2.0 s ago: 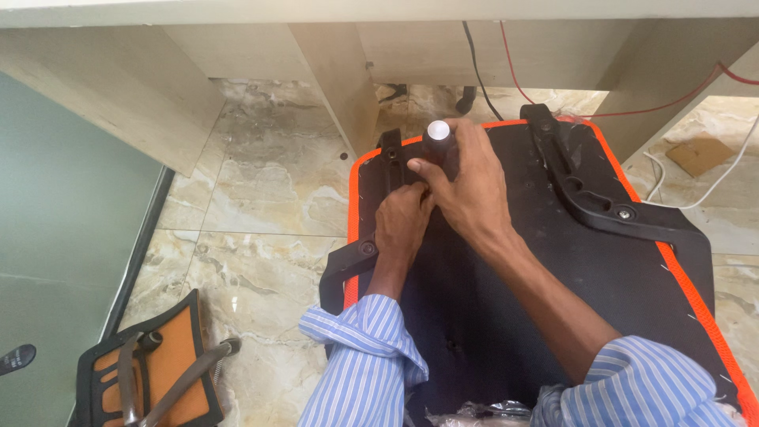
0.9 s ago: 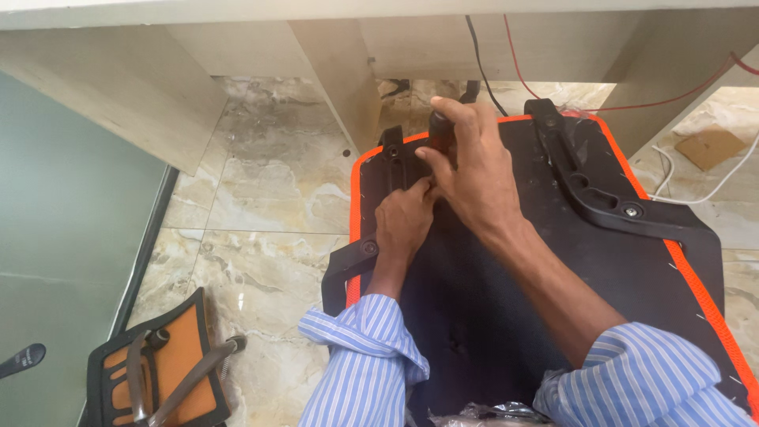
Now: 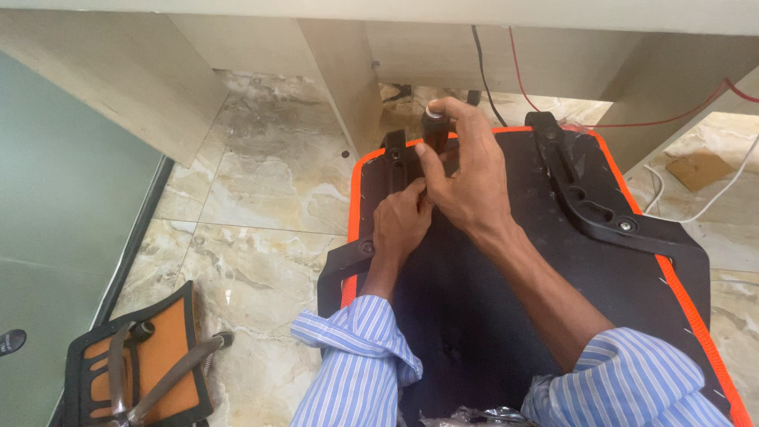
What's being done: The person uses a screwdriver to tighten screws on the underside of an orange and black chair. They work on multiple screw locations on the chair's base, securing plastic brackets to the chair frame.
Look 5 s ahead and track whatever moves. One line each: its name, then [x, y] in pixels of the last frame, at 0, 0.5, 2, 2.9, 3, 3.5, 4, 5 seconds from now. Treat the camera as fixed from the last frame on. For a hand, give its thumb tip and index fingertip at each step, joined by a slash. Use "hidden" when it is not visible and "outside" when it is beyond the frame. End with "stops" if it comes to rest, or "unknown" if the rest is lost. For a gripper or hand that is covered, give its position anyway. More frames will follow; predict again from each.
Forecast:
right hand: [420, 146]/[435, 103] [426, 144]/[446, 106] [411, 157]/[444, 109] [435, 149]/[450, 106] [415, 148]/[443, 103] [420, 147]/[454, 102] [423, 143]/[432, 99] [413, 157]/[441, 116]

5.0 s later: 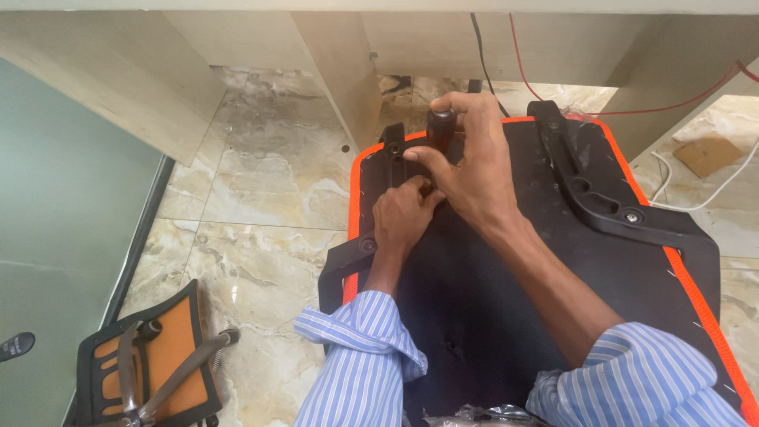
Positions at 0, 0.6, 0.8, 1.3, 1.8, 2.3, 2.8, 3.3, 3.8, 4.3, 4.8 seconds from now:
screwdriver with dark red and black handle: [439, 140] [427, 133] [437, 148] [420, 135] [441, 126] [438, 136] [424, 144] [462, 134] [512, 144] [566, 193] [576, 241]
left hand: [443, 192]/[430, 189] [439, 190]/[429, 193] [439, 187]/[427, 193] [436, 189]/[428, 193] [438, 190]/[428, 191] [444, 193]/[432, 191] [446, 190]/[434, 194] [454, 196]/[435, 196] [462, 198]/[443, 204] [483, 228]/[477, 242] [423, 221]/[443, 215]
right hand: [413, 151]/[442, 108] [420, 145]/[429, 86] [409, 147]/[445, 109] [420, 152]/[413, 93] [431, 137]/[445, 82] [429, 141]/[451, 96] [412, 156]/[420, 103] [449, 143]/[480, 87] [506, 148]/[562, 91] [594, 175]/[645, 140] [614, 208]/[628, 185]

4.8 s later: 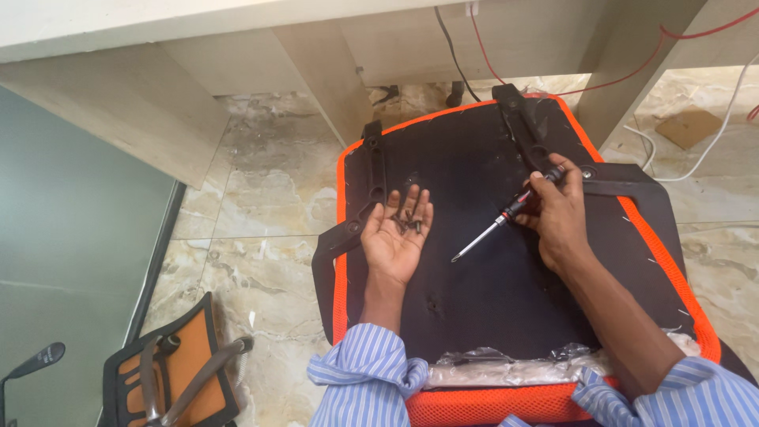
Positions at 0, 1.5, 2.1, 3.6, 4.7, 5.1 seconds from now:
screwdriver with dark red and black handle: [512, 210] [480, 247] [473, 245] [509, 207] [364, 264] [362, 262]
orange and black chair seat with armrests: [492, 240] [492, 240] [460, 253] [499, 278] [499, 288] [499, 291]
small dark screws: [408, 223] [396, 262] hidden hidden hidden hidden
left hand: [380, 206]/[395, 198] [383, 230]/[399, 220] [300, 228]/[306, 233] [325, 289]/[333, 303] [356, 308]/[353, 288] [365, 304]/[359, 290]
right hand: [535, 175]/[548, 156] [453, 242]/[468, 191] [449, 234]/[460, 187] [484, 181]/[488, 146] [355, 264]/[353, 220] [352, 271]/[353, 220]

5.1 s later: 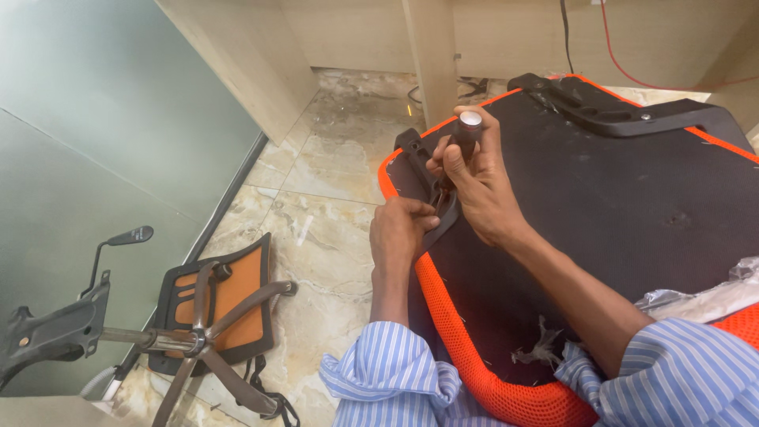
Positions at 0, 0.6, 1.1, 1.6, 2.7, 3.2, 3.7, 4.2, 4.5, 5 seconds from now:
screwdriver with dark red and black handle: [458, 149] [456, 148] [435, 154] [432, 150] [439, 157] [438, 159] [432, 160] [435, 149] stops
left hand: [435, 220]/[432, 208] [430, 217]/[426, 210] [424, 216]/[423, 209] [423, 216]/[425, 208] [413, 216]/[415, 203] [428, 223]/[429, 210] [435, 215]/[432, 212] [433, 201]/[433, 201] [432, 204]/[433, 211] [436, 203]/[425, 210]
right hand: [449, 150]/[458, 112] [437, 154]/[457, 108] [421, 166]/[443, 115] [409, 163]/[450, 104] [427, 170]/[450, 119] [422, 175]/[451, 119] [404, 184]/[452, 130] [417, 157]/[442, 117] [418, 162]/[438, 129] [394, 153]/[429, 133]

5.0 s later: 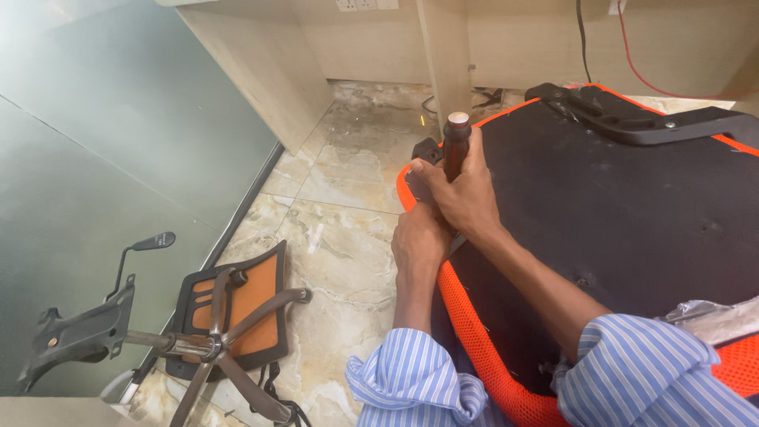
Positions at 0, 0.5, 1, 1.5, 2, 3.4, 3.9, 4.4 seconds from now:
right hand: [414, 163]/[448, 144] [417, 170]/[435, 178] [433, 165]/[457, 150] [441, 163]/[462, 145] [415, 162]/[445, 167] [418, 158]/[437, 170] [433, 178]/[452, 158] [438, 177]/[443, 142]

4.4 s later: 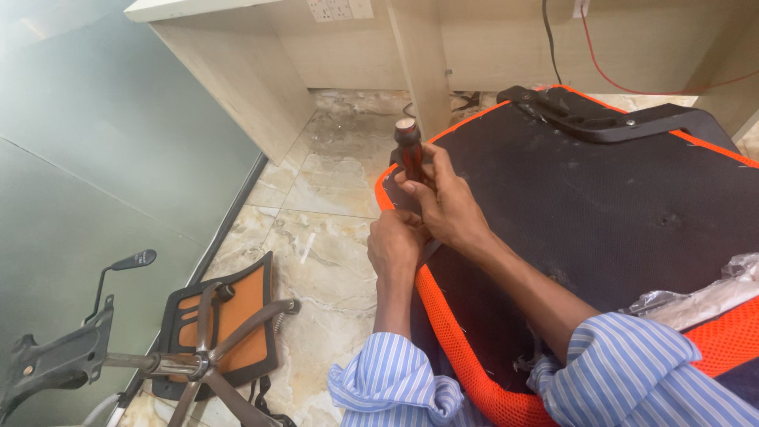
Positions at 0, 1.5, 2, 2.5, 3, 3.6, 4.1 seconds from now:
screwdriver with dark red and black handle: [413, 167] [411, 171] [423, 170] [408, 181] [415, 180] [408, 176] [403, 184]
left hand: [431, 229]/[421, 227] [425, 217]/[424, 226] [424, 216]/[425, 229] [428, 226]/[420, 231] [424, 214]/[419, 231] stops
right hand: [410, 183]/[413, 148] [398, 194]/[414, 176] [408, 184]/[422, 176] [398, 201]/[405, 188] [396, 199]/[419, 179] [406, 190]/[406, 155] [403, 200]/[399, 166]

